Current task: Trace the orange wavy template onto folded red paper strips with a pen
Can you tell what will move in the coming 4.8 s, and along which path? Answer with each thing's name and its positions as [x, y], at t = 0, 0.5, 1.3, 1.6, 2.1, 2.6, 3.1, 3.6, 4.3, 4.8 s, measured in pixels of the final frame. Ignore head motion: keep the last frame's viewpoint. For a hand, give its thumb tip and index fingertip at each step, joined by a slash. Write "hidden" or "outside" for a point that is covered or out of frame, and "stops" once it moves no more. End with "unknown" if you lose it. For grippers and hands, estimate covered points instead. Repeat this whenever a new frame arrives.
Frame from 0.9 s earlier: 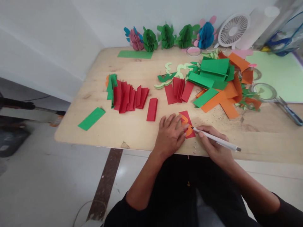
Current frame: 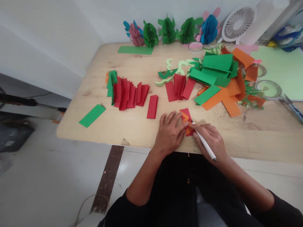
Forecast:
white pen: [205, 143] [206, 143] [212, 141] [211, 141] [211, 141] [213, 140] [212, 141] [216, 139] stops
right hand: [195, 134]/[189, 127] [196, 133]/[190, 126] [193, 137]/[192, 137] [192, 136]/[191, 138] [193, 136]/[192, 138] [194, 136]/[193, 136] [193, 136]/[192, 137] [196, 135]/[195, 136] [195, 135]/[194, 136] [197, 134]/[196, 135]

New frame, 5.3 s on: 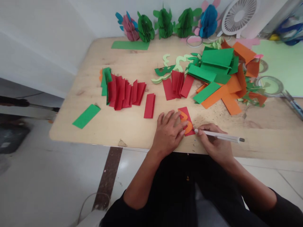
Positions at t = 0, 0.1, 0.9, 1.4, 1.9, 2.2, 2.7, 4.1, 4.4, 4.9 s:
white pen: [219, 136] [219, 135] [217, 130] [215, 135] [204, 142] [203, 144] [203, 144] [195, 134] [197, 131] [201, 123]
left hand: [184, 131]/[187, 123] [184, 131]/[187, 123] [184, 130]/[187, 123] [184, 130]/[187, 123] [184, 131]/[184, 122] [183, 132]/[184, 122] [180, 134]/[183, 123] [177, 135]/[182, 123] stops
right hand: [199, 131]/[199, 131] [199, 130]/[199, 131] [198, 126]/[198, 127] [198, 127]/[194, 123] [193, 131]/[189, 125] [193, 132]/[188, 126] [193, 132]/[187, 126] [185, 123]/[179, 117] [185, 121]/[180, 116] [183, 117]/[182, 115]

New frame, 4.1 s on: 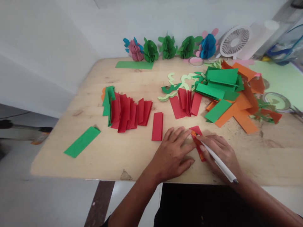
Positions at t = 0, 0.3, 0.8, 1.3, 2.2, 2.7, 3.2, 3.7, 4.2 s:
white pen: [218, 161] [221, 157] [223, 147] [219, 147] [222, 151] [226, 152] [228, 153] [227, 147] [226, 145]
right hand: [203, 146]/[195, 139] [204, 144]/[197, 138] [200, 139]/[197, 136] [198, 139]/[195, 136] [202, 141]/[197, 139] [204, 142]/[200, 140] [205, 142]/[202, 141] [203, 141]/[200, 140] [202, 141]/[200, 141]

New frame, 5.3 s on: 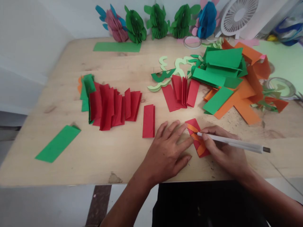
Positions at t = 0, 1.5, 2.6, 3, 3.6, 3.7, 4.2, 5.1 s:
white pen: [232, 143] [231, 174] [244, 158] [237, 156] [234, 157] [235, 158] [241, 160] [245, 165]
left hand: [191, 156]/[194, 140] [198, 173]/[203, 153] [196, 171]/[203, 151] [196, 171]/[203, 151] [196, 170]/[203, 151] [196, 171]/[203, 151] [196, 170]/[203, 151] [196, 171]/[202, 153]
right hand: [203, 135]/[200, 135] [209, 154]/[203, 146] [208, 148]/[204, 143] [204, 146]/[202, 145] [202, 147]/[200, 145] [202, 147]/[201, 145] [208, 147]/[205, 146] [212, 150]/[209, 150]

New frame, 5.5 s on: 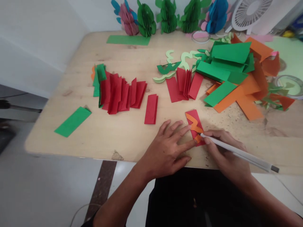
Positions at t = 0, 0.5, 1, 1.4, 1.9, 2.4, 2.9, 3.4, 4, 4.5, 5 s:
white pen: [238, 152] [231, 149] [227, 148] [236, 153] [225, 158] [240, 144] [234, 144] [233, 144] [235, 144] [237, 143] [237, 141]
right hand: [206, 139]/[204, 137] [202, 136]/[200, 135] [199, 136]/[197, 135] [206, 138]/[202, 132] [203, 141]/[197, 132] [204, 139]/[201, 137] [201, 139]/[200, 142] [201, 139]/[200, 142] [202, 138]/[201, 140] [204, 136]/[203, 138] [205, 135]/[204, 137]

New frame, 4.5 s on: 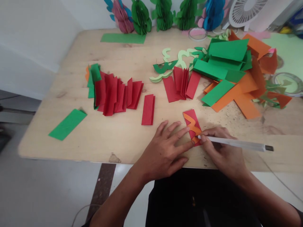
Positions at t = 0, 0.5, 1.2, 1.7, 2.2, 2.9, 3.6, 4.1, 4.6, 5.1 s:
white pen: [235, 143] [235, 141] [232, 139] [235, 139] [227, 147] [215, 146] [209, 147] [213, 142] [211, 141] [210, 141]
orange wavy paper template: [193, 127] [193, 128] [194, 128] [194, 129] [198, 132] [197, 129] [196, 127] [198, 130] stops
folded red paper strip: [193, 127] [194, 128] [194, 128] [195, 129] [199, 132] [197, 129] stops
left hand: [187, 159]/[196, 142] [188, 159]/[195, 145] [188, 160]/[194, 146] [187, 160]/[194, 147] [188, 141]/[189, 134] [194, 130]/[192, 131] [193, 130]/[190, 128] [193, 131]/[192, 129] [198, 131]/[193, 132] [196, 131]/[193, 130]
right hand: [202, 137]/[201, 138] [203, 135]/[202, 137] [204, 135]/[203, 137] [207, 134]/[203, 133] [211, 133]/[204, 125] [206, 135]/[202, 124] [203, 136]/[198, 126] [206, 136]/[203, 123] [205, 135]/[202, 122] [204, 133]/[200, 122]

